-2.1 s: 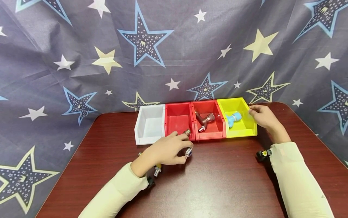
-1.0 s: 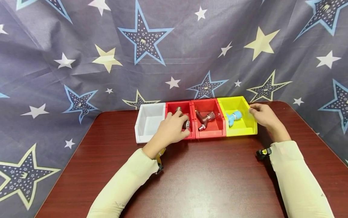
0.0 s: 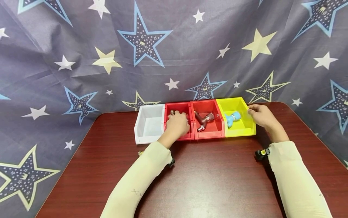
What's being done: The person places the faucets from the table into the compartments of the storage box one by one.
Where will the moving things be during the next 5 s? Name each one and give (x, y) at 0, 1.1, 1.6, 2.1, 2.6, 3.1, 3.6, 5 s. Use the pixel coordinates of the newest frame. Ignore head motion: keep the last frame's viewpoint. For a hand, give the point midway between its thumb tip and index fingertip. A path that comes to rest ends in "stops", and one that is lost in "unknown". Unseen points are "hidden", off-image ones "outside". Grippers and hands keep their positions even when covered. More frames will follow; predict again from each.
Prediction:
left hand: (180, 121) (179, 121) (181, 119) (181, 119) (177, 121) (167, 129) (160, 140) (159, 163)

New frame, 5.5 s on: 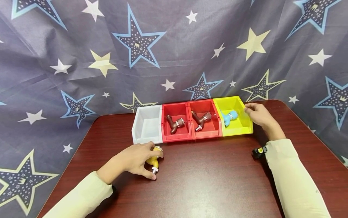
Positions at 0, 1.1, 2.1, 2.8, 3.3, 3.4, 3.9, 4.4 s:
yellow faucet: (153, 159) (149, 139) (150, 124) (150, 122) (149, 123) (149, 123) (150, 125) (150, 125)
left hand: (155, 167) (150, 146) (150, 131) (150, 129) (148, 130) stops

